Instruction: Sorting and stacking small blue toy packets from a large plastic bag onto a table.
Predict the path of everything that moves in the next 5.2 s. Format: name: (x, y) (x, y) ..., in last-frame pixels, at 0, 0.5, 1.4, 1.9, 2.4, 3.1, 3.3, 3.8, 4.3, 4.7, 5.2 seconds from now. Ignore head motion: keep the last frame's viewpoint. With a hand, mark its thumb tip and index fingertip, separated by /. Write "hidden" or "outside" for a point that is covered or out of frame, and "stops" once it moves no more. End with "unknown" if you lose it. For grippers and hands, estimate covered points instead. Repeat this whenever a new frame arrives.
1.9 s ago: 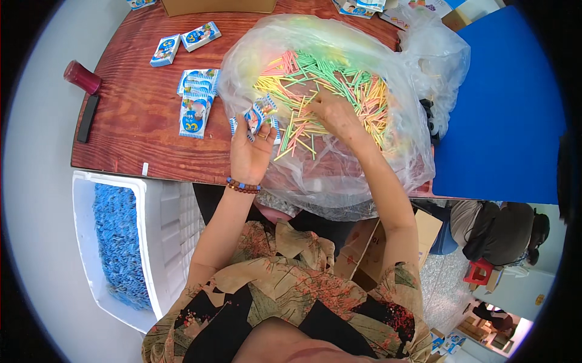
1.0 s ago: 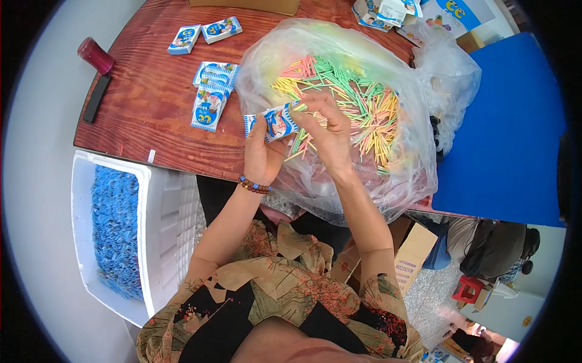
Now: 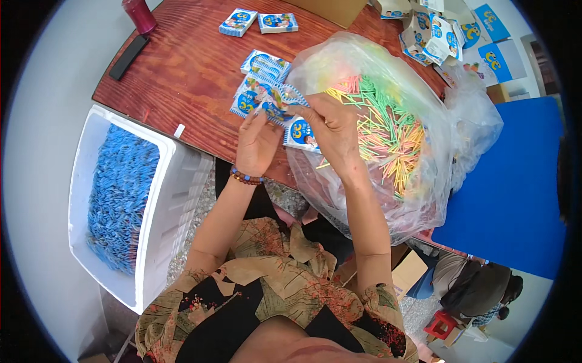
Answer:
blue and white packet: (276, 102) (256, 129) (245, 106) (250, 104) stops
blue and white packet: (302, 134) (302, 134) (302, 134) (309, 133) (310, 132) (317, 149) (316, 150) (321, 153) (308, 148) (306, 147) (303, 146)
left hand: (261, 112)/(268, 99) (228, 121)/(226, 104) (250, 116)/(240, 101) (294, 130)/(281, 123) (302, 123)/(300, 119) (304, 138)/(307, 134) (300, 136)/(306, 135) (300, 136)/(309, 138) (289, 135)/(298, 136) unknown
right hand: (302, 112)/(298, 107) (271, 127)/(266, 124) (317, 124)/(320, 119) (321, 125)/(325, 125) (324, 125)/(323, 124) (325, 147)/(321, 140) (330, 147)/(323, 147) (328, 168)/(328, 157) (376, 144)/(381, 129) (374, 143)/(375, 134) (380, 140)/(384, 135)

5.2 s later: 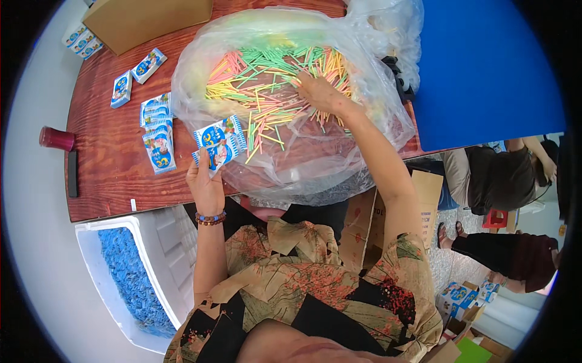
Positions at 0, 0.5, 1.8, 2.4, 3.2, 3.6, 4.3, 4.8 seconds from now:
blue and white packet: (216, 154) (219, 144) (241, 134) (254, 134) (237, 130) (235, 132) (247, 132) (230, 134)
bunch of pink, green and yellow sticks: hidden hidden (305, 94) (294, 111) hidden hidden hidden hidden
left hand: (203, 153)/(209, 149) (205, 146)/(211, 144) (222, 134)/(229, 131) (238, 130)/(242, 125) (219, 134)/(228, 128) (218, 137)/(225, 134) (224, 132)/(238, 125) (209, 139)/(221, 127)
right hand: (302, 91)/(304, 85) (289, 88)/(273, 78) (298, 98)/(287, 93) (285, 108)/(278, 93) (305, 93)/(301, 87) (302, 104)/(301, 103) (301, 99)/(295, 92) (245, 125)/(243, 115)

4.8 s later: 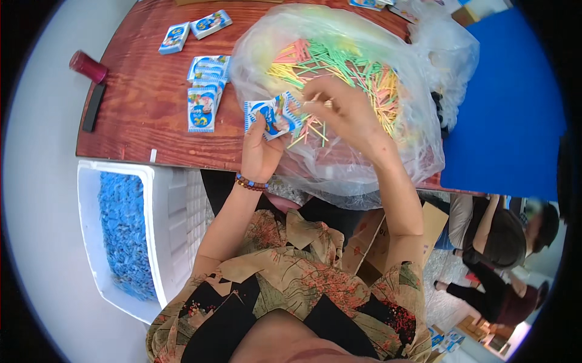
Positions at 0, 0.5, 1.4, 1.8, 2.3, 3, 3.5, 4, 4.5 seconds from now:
blue and white packet: (282, 115) (266, 112) (202, 113) stops
blue and white packet: (259, 113) (259, 113) (259, 113) (259, 113) (273, 120) (275, 121) (281, 128) (282, 128) (289, 128)
left hand: (258, 113)/(273, 106) (247, 116)/(256, 109) (212, 133)/(194, 119) (209, 132)/(193, 120) (256, 118)/(244, 103) (263, 110)/(261, 107) (271, 123)/(272, 116) (263, 122)/(268, 121) (266, 119)/(276, 123)
right hand: (306, 111)/(307, 101) (275, 111)/(273, 107) (263, 100)/(266, 92) (288, 110)/(291, 102) (287, 100)/(285, 97) (288, 117)/(288, 115) (293, 121)/(295, 124) (316, 113)/(308, 115) (295, 148)/(290, 136)

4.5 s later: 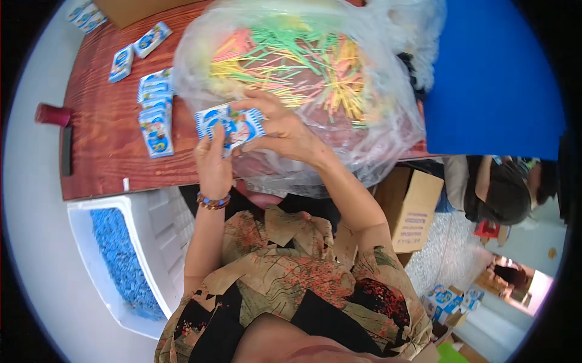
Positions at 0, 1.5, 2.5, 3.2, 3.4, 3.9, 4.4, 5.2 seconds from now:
blue and white packet: (238, 130) (225, 132) (228, 134) (235, 128) (234, 130) (238, 130) (237, 124) (222, 126)
bunch of pink and yellow sticks: hidden hidden (322, 68) (278, 100) (275, 102) (276, 106) (253, 114) hidden
left hand: (216, 125)/(228, 126) (204, 131)/(212, 130) (209, 133)/(215, 127) (214, 127)/(224, 124) (211, 129)/(222, 125) (214, 129)/(224, 123) (213, 125)/(223, 115) (206, 128)/(215, 117)
right hand: (250, 149)/(242, 138) (345, 54)/(340, 46) (317, 71)/(314, 72) (284, 90)/(270, 86) (279, 94)/(268, 89) (264, 104)/(252, 94) (264, 101)/(238, 91) (221, 100)/(214, 79)

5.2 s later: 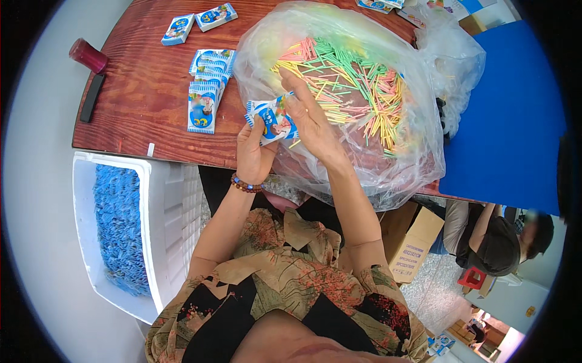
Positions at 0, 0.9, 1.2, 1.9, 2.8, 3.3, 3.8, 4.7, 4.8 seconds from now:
blue and white packet: (276, 120) (231, 115) (200, 118) stops
blue and white packet: (271, 112) (271, 112) (271, 112) (271, 112) (268, 119) (276, 126) (269, 127) (259, 124) (257, 123)
left hand: (257, 117)/(268, 110) (216, 120)/(224, 110) (191, 140)/(180, 131) (213, 135)/(197, 123) (257, 115)/(259, 111) (251, 119)/(259, 117) (244, 119)/(254, 120) (236, 118)/(246, 119) (234, 118)/(244, 118)
right hand: (292, 95)/(284, 75) (241, 116)/(246, 112) (205, 111)/(209, 108) (287, 115)/(293, 110) (280, 116)/(281, 108) (290, 120)/(285, 120) (335, 121)/(333, 111) (295, 76)/(299, 68) (290, 75)/(295, 66)

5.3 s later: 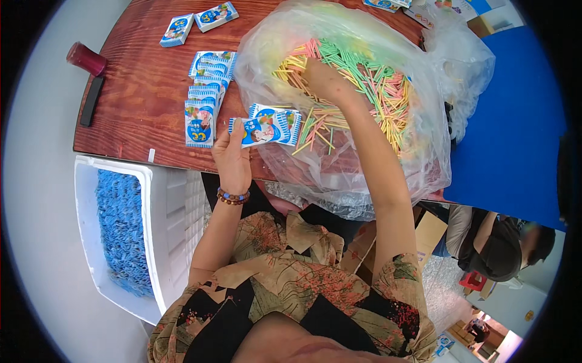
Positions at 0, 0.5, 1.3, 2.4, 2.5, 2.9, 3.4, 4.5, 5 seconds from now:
blue and white packet: (256, 131) (258, 131) (256, 131) (260, 131) (261, 132) (261, 132) (292, 116) (298, 120) (300, 119)
bunch of mostly yellow sticks: hidden (330, 55) (319, 87) (340, 85) (336, 87) (333, 98) (366, 99) (362, 117) (352, 115)
left hand: (234, 126)/(243, 124) (240, 126)/(247, 123) (240, 127)/(247, 124) (244, 127)/(250, 122) (245, 127)/(251, 122) (244, 126)/(251, 123) (269, 110)/(278, 113) (279, 113)/(289, 117) (281, 111)/(290, 112)
right hand: (304, 75)/(307, 70) (322, 64)/(317, 66) (322, 93)/(327, 82) (331, 87)/(333, 76) (330, 87)/(330, 78) (334, 84)/(333, 79) (379, 91)/(366, 83) (363, 111)/(358, 103) (346, 107)/(338, 104)

